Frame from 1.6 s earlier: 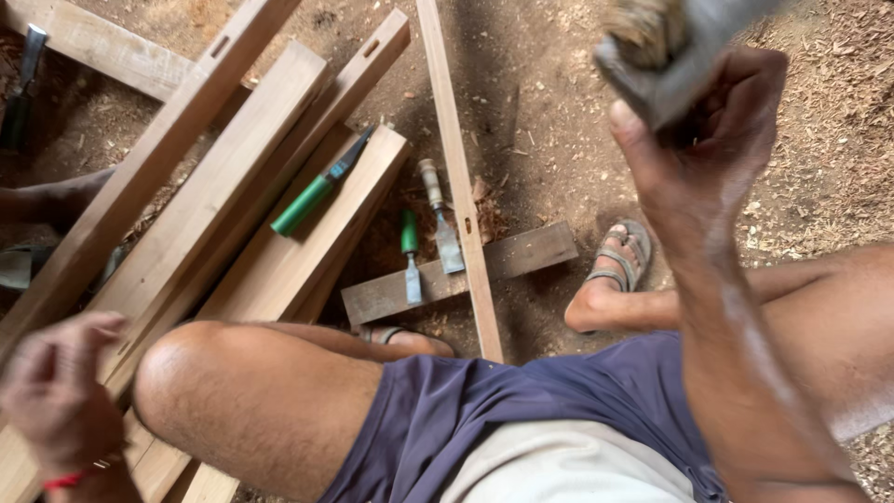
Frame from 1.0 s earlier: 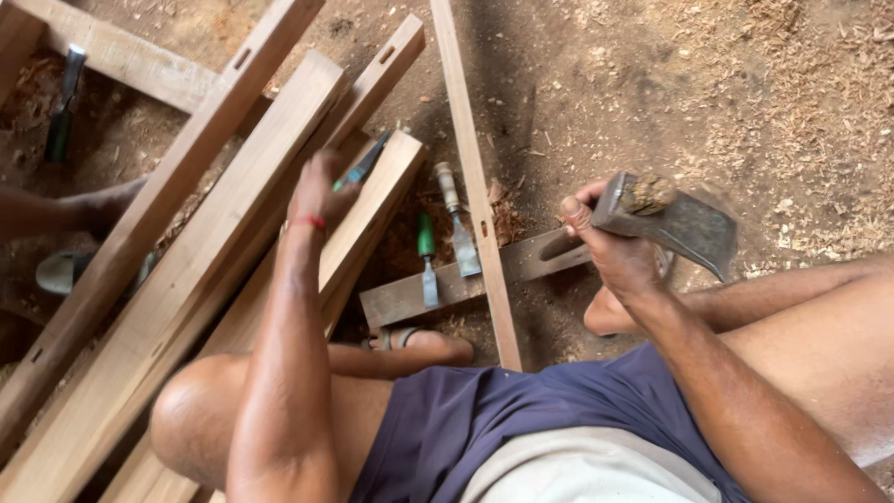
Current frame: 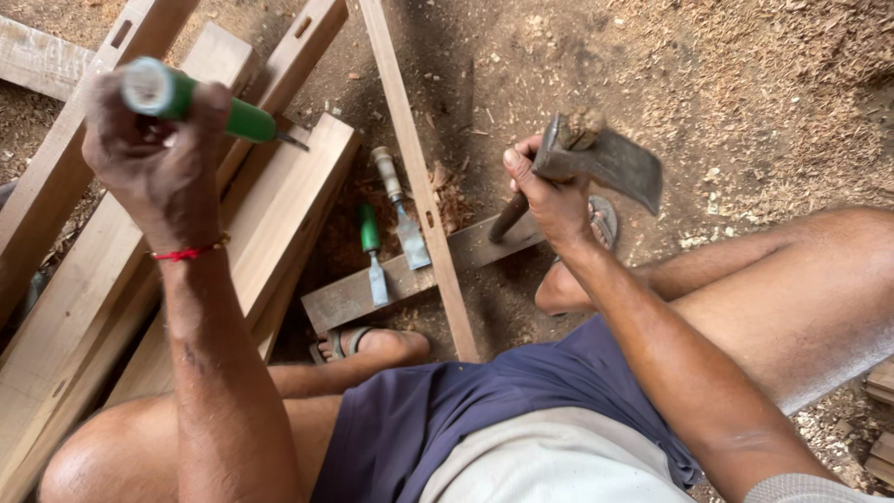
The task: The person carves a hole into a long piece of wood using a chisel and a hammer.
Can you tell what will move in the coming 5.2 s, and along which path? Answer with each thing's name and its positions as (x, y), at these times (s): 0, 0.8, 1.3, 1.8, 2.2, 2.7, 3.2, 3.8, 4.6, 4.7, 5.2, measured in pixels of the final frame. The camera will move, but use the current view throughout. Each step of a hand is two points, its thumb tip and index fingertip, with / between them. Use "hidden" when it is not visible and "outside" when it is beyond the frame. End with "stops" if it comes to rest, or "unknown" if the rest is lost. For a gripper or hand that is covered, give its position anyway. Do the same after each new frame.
long green-handled chisel with narrow dark blade: (230, 116) (362, 154) (384, 177) (389, 180) (393, 185) (395, 187) (397, 196) (412, 203) (401, 222) (410, 221) (394, 217)
steel adze hammer with wooden handle: (573, 165) (566, 181) (563, 180) (560, 179) (560, 178) (560, 179) (561, 181) (562, 157) (520, 185) (518, 170) (476, 213)
left hand: (212, 94)/(182, 90) (418, 163)/(406, 140) (427, 195)/(425, 169) (461, 186)/(439, 179) (457, 193)/(437, 183) (454, 197)/(436, 187) (448, 213)/(436, 200) (459, 221)/(450, 206) (464, 231)/(465, 197) (459, 225)/(456, 186) (447, 242)/(450, 219)
right hand: (509, 155)/(514, 154) (498, 167)/(508, 165) (495, 168)/(504, 164) (490, 169)/(499, 166) (491, 167)/(499, 166) (489, 170)/(497, 168) (490, 170)/(498, 171) (530, 151)/(528, 149) (508, 197)/(508, 189) (500, 192)/(505, 182) (482, 212)/(491, 222)

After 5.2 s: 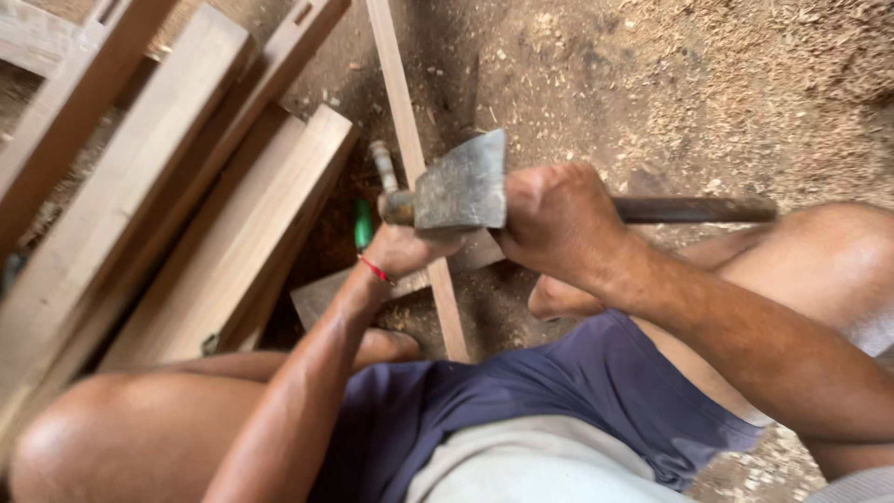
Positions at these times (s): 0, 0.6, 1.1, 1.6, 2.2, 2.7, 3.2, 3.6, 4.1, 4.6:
long green-handled chisel with narrow dark blade: (437, 193) (428, 183) (395, 108) (438, 161) (430, 162) (439, 177) (439, 209) (443, 201) (449, 190) (454, 179)
steel adze hammer with wooden handle: (496, 198) (554, 207) (579, 205) (579, 206) (588, 197) (590, 182) (562, 163) (560, 179) (542, 159) (585, 204)
left hand: (458, 230)/(462, 207) (463, 193)/(444, 177) (453, 111)/(429, 113) (474, 168)/(459, 157) (462, 176)/(451, 164) (464, 196)/(460, 175) (472, 222)/(469, 183) (474, 223)/(469, 182) (463, 220)/(455, 179) (486, 189)/(468, 182)
right hand: (502, 198)/(510, 209) (490, 203)/(506, 203) (498, 222)/(519, 230) (494, 228)/(526, 232) (490, 234)/(514, 235) (500, 214)/(524, 215) (509, 202)/(529, 181) (510, 204)/(525, 175) (501, 199)/(506, 164) (502, 211)/(525, 199)

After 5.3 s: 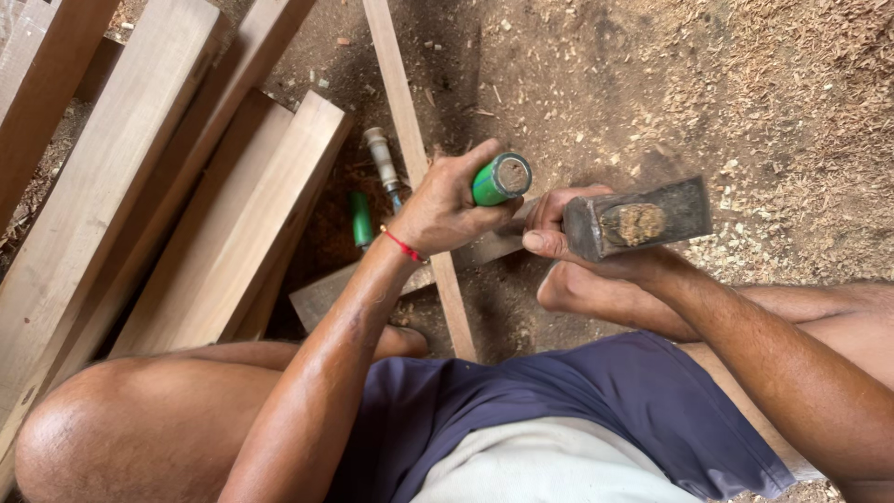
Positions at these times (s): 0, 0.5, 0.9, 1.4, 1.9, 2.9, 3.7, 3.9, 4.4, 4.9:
long green-handled chisel with narrow dark blade: (489, 186) (491, 185) (494, 189) (501, 194) (492, 208) (473, 201) (427, 113) (359, 166) (363, 219) (371, 214)
steel adze hammer with wooden handle: (617, 224) (615, 223) (615, 222) (612, 221) (605, 171) (629, 182) (593, 253) (584, 219) (577, 173) (580, 173)
left hand: (516, 209)/(515, 172) (514, 208)/(514, 175) (516, 214)/(518, 179) (521, 221)/(524, 184) (510, 229)/(528, 189) (489, 236)/(500, 193) (496, 105)/(465, 101) (396, 127)/(374, 135) (371, 214)/(344, 204) (372, 222)/(350, 210)
right hand: (528, 245)/(548, 246) (527, 247)/(547, 246) (527, 246)/(546, 245) (522, 245)/(536, 237) (566, 202)/(577, 178) (568, 225)/(565, 191) (509, 283)/(521, 269) (502, 243)/(526, 245) (501, 211)/(521, 212) (502, 211)/(520, 210)

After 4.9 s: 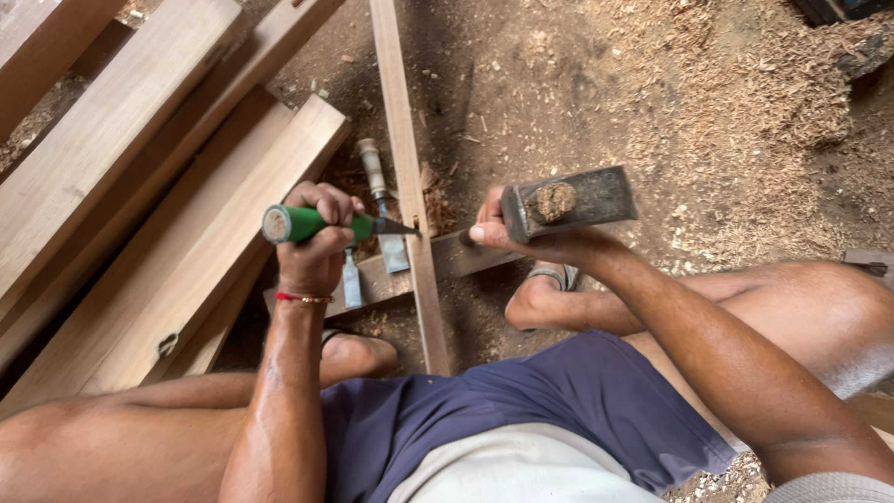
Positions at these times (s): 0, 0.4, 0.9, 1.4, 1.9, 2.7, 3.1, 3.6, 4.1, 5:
steel adze hammer with wooden handle: (549, 207) (543, 209) (540, 204) (532, 208) (527, 204) (333, 198) (331, 201) (414, 210) (441, 215) (479, 242)
left hand: (346, 232)/(326, 218) (343, 237)/(323, 220) (328, 237)/(303, 221) (342, 239)/(319, 222) (354, 238)/(334, 224) (381, 233)/(369, 217) (378, 233)/(366, 215) (408, 230)/(373, 187) (435, 225)/(412, 183) (427, 215)/(428, 198)
right hand: (475, 234)/(491, 235) (471, 236)/(485, 233) (469, 234)/(483, 232) (459, 238)/(477, 238) (452, 231)/(480, 232) (343, 196)/(342, 147) (335, 202)/(343, 148) (427, 201)/(419, 182) (448, 211)/(439, 194) (452, 239)/(460, 240)

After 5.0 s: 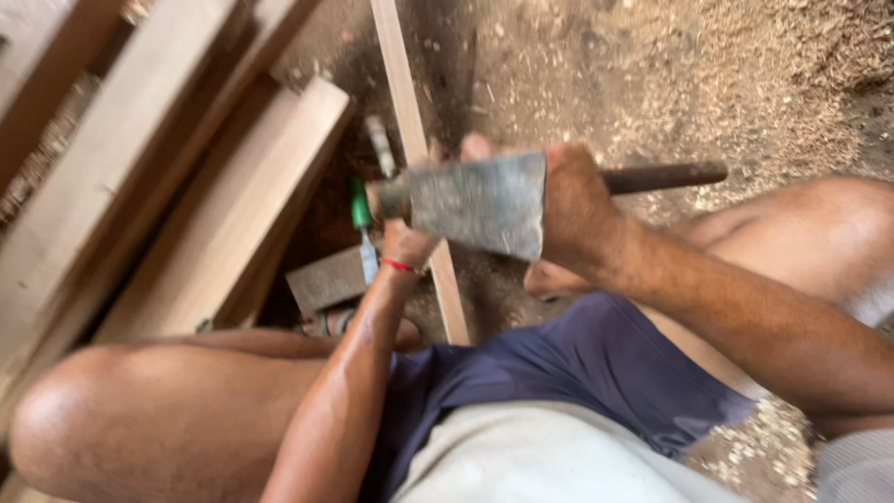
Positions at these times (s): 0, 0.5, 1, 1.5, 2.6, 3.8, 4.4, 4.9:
long green-handled chisel with narrow dark blade: hidden (439, 165) (395, 141) (446, 229) (461, 238) (464, 227) (471, 224) (445, 228)
steel adze hammer with wooden handle: (496, 198) (570, 218) (568, 224) (562, 216) (565, 208) (573, 200) (636, 155) (616, 214)
left hand: (445, 188)/(445, 172) (477, 162)/(452, 164) (434, 155)/(415, 101) (468, 259)/(467, 236) (484, 275)/(486, 253) (490, 259)/(487, 234) (499, 256)/(499, 233) (473, 265)/(464, 237)
right hand: (470, 197)/(478, 197) (483, 218)/(496, 212) (498, 237)/(505, 240) (498, 230)/(512, 229) (490, 220)/(500, 216) (505, 212)/(517, 215) (543, 147)/(561, 151) (546, 190)/(560, 187)

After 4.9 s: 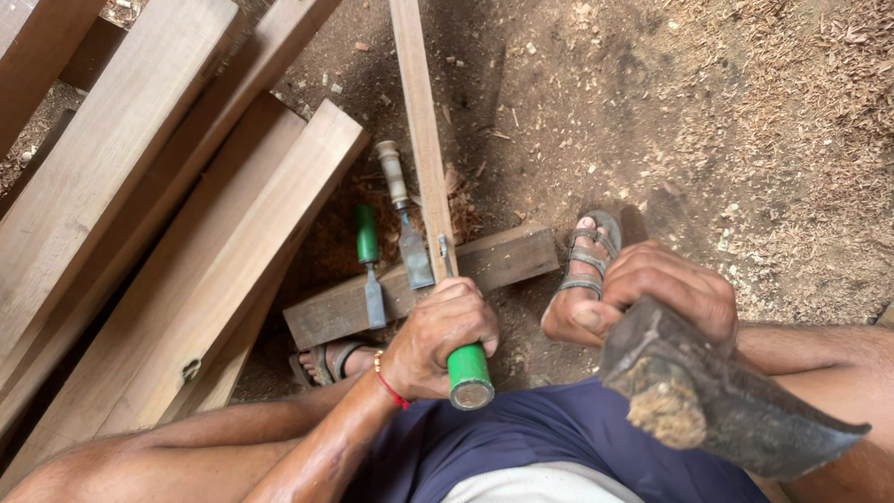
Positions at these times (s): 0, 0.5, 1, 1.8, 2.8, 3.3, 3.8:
long green-handled chisel with narrow dark blade: (460, 328) (472, 324) (473, 320) (472, 298) (458, 264) (455, 286) (428, 283)
steel adze hammer with wooden handle: (682, 374) (631, 422) (605, 413) (678, 384) (754, 332) (618, 337) (619, 350)
left hand: (492, 376)/(483, 348) (503, 374)/(500, 345) (503, 365)/(495, 337) (497, 338)/(502, 306) (467, 302)/(478, 282) (481, 317)/(493, 271) (478, 278)/(469, 276)
right hand: (592, 320)/(609, 310) (552, 370)/(587, 338) (569, 378)/(579, 344) (557, 378)/(575, 323) (592, 296)/(600, 282) (531, 340)/(552, 308) (535, 352)/(550, 346)

